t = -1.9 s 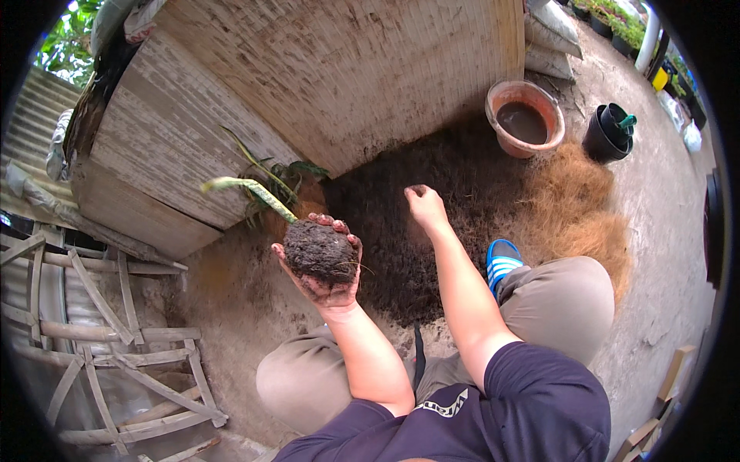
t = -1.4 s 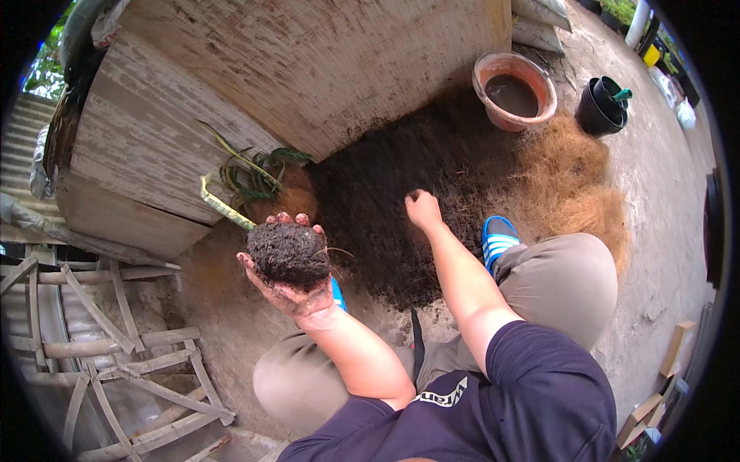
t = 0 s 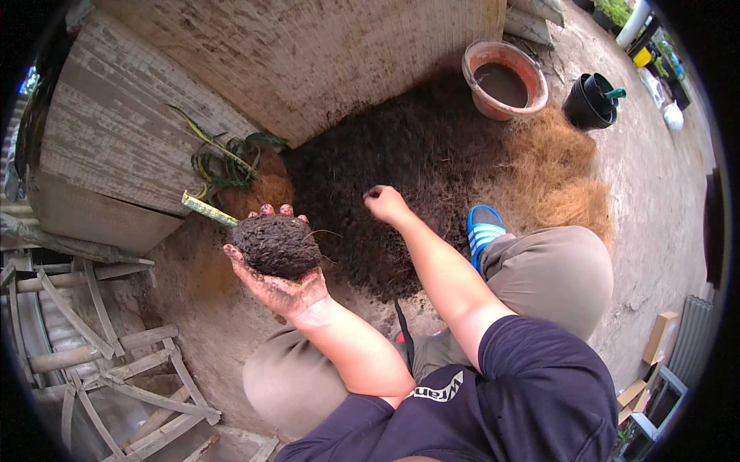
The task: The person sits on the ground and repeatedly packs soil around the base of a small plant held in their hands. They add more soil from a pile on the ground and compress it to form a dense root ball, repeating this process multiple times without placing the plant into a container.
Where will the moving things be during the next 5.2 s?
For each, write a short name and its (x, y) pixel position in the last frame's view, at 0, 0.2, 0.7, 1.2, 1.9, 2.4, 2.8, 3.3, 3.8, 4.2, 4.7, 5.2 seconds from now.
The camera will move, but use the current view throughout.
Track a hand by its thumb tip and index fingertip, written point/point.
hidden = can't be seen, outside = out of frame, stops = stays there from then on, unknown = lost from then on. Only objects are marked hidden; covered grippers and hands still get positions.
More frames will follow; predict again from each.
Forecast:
snake plant with soil root ball: (275, 245) (274, 247) (280, 238) (284, 235) (279, 228) (290, 225) (307, 209) (315, 209) (308, 215) (304, 222) (299, 230) (317, 220)
handful of dark soil: (373, 193) (367, 196) (354, 194) (358, 188) (321, 216) hidden hidden hidden hidden hidden hidden hidden
left hand: (227, 252)/(250, 216) (228, 256)/(251, 221) (233, 245)/(256, 211) (238, 241)/(262, 208) (234, 243)/(248, 208) (249, 237)/(262, 199) (281, 212)/(276, 188) (267, 203)/(276, 188) (267, 215)/(283, 195) (246, 237)/(258, 204) (264, 231)/(277, 214) (281, 221)/(289, 210)
right hand: (368, 197)/(368, 194) (362, 175)/(359, 187) (350, 170)/(346, 177) (361, 157)/(359, 168) (317, 178)/(292, 188) (316, 176)/(285, 184) (329, 165)/(297, 178) (328, 166)/(305, 176) (331, 172)/(301, 176) (358, 157)/(298, 170) (301, 194)/(292, 184) (338, 155)/(301, 169)

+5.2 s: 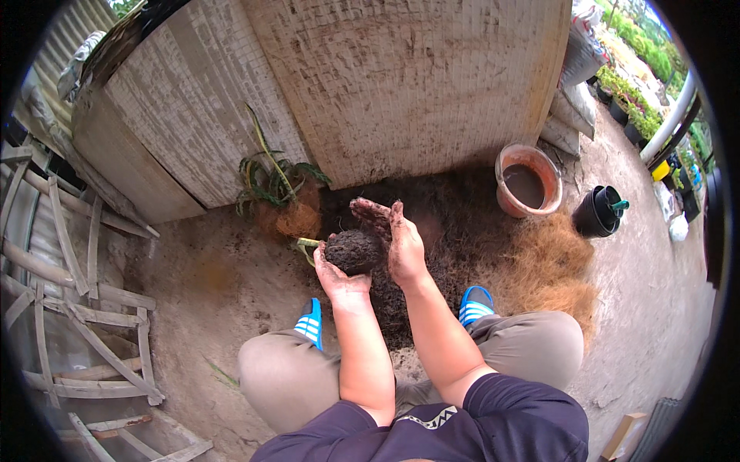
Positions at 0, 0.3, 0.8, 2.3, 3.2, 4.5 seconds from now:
snake plant with soil root ball: (351, 251) (349, 253) (347, 254) (328, 241) (365, 247) (344, 240)
left hand: (321, 240)/(332, 233) (322, 240)/(334, 228) (313, 240)/(329, 229) (284, 238)/(299, 226) (332, 226)/(346, 222) (295, 250)/(319, 224)
right hand: (398, 204)/(361, 203) (364, 239)/(345, 227) (393, 235)/(347, 241) (424, 203)/(448, 193) (384, 218)/(385, 212) (359, 261)/(366, 259)

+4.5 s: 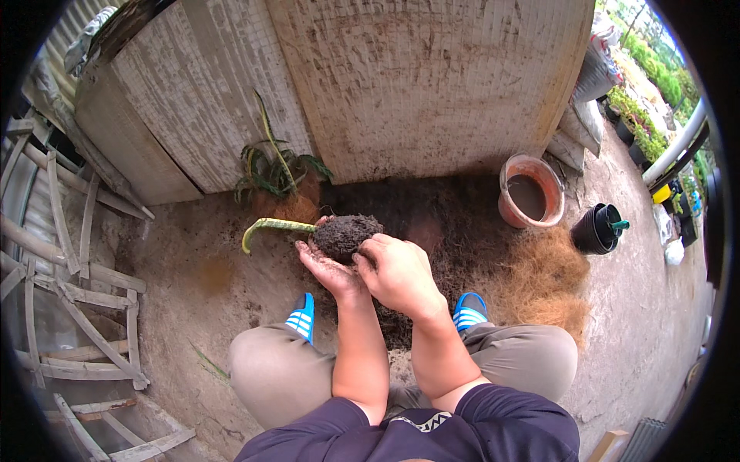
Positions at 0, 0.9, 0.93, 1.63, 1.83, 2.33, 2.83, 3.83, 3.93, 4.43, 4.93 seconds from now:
snake plant with soil root ball: (346, 237) (344, 240) (348, 238) (348, 243) (351, 245) (352, 250) (374, 230) (378, 217) (376, 214) (368, 218) (359, 224)
left hand: (295, 244)/(321, 218) (291, 256)/(316, 224) (294, 252)/(320, 222) (309, 229)/(337, 222) (304, 233)/(336, 221) (290, 237)/(342, 217) (277, 191)/(353, 166) (328, 188)/(375, 191) (327, 187)/(374, 184) (326, 190)/(360, 192) (312, 197)/(347, 200)
right hand: (361, 260)/(367, 259) (435, 250)/(433, 246) (448, 214)/(446, 211) (368, 219)/(353, 213) (371, 221)/(355, 212) (366, 248)/(363, 217) (439, 199)/(388, 179) (403, 207)/(393, 185) (402, 204)/(390, 184) (381, 214)/(372, 192) (362, 227)/(363, 198)

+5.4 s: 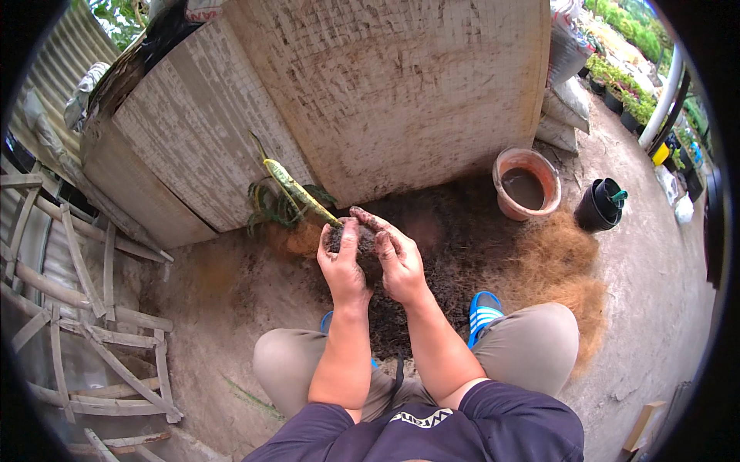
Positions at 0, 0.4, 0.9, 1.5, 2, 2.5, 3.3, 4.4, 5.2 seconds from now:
snake plant with soil root ball: (360, 245) (365, 254) (331, 251) (318, 252) (333, 253) (334, 256) (341, 254) (351, 264) (363, 253)
handful of dark soil: hidden hidden hidden hidden hidden hidden (401, 235) (391, 246) hidden
left hand: (349, 222)/(350, 221) (333, 229)/(351, 229) (275, 237)/(307, 227) (272, 238)/(304, 224) (294, 234)/(321, 226) (295, 234)/(322, 229) (306, 226)/(334, 223) (319, 236)/(342, 234) (350, 228)/(358, 232)
right hand: (375, 235)/(362, 216) (392, 236)/(368, 217) (436, 236)/(427, 238) (401, 269)/(404, 265) (393, 274)/(399, 264) (399, 274)/(398, 269) (406, 216)/(403, 221) (406, 223)/(397, 228) (380, 239)/(375, 226)

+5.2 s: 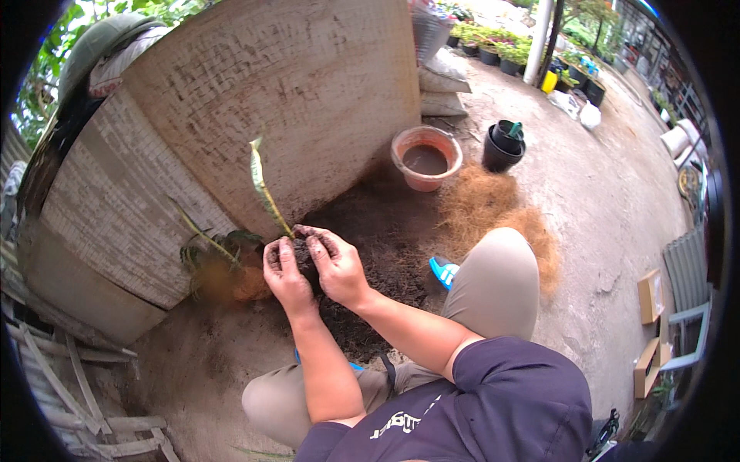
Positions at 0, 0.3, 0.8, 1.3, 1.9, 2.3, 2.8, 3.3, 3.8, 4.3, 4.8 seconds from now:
snake plant with soil root ball: (302, 259) (303, 261) (301, 269) (307, 266) (317, 262) (311, 250) (318, 248) (324, 253) (316, 220) (310, 241) (302, 243)
left hand: (283, 242)/(291, 243) (279, 245)/(288, 245) (276, 251)/(284, 250) (275, 251)/(287, 249) (277, 243)/(291, 242) (274, 232)/(286, 229) (285, 228)/(298, 228) (286, 233)/(295, 224) (274, 205)/(288, 197) (276, 229)/(287, 221) (272, 234)/(279, 225)
right hand: (311, 240)/(303, 231) (311, 241)/(298, 234) (309, 250)/(296, 241) (323, 240)/(303, 235) (347, 234)/(309, 226) (329, 228)/(314, 207) (325, 231)/(315, 217) (322, 239)/(315, 221) (337, 191)/(311, 178) (320, 222)/(308, 196) (308, 226)/(298, 210)

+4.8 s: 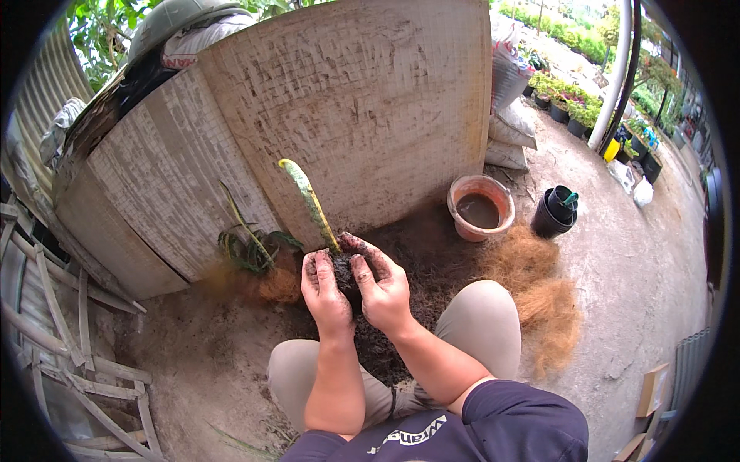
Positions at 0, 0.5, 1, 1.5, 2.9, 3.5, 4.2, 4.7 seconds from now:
snake plant with soil root ball: (343, 274) (339, 275) (338, 275) (336, 273) (346, 281) (346, 290) stops
left hand: (317, 257)/(325, 249) (315, 257)/(328, 256) (314, 255)/(327, 250) (297, 252)/(315, 242) (314, 259)/(327, 253) (322, 264)/(326, 266) (326, 266)/(327, 266) (321, 267)/(326, 256)
right hand: (353, 260)/(347, 241) (352, 266)/(344, 247) (349, 268)/(344, 244) (360, 261)/(349, 240) (366, 266)/(351, 259) (364, 279)/(353, 265) (361, 288)/(352, 270) (366, 288)/(360, 255)

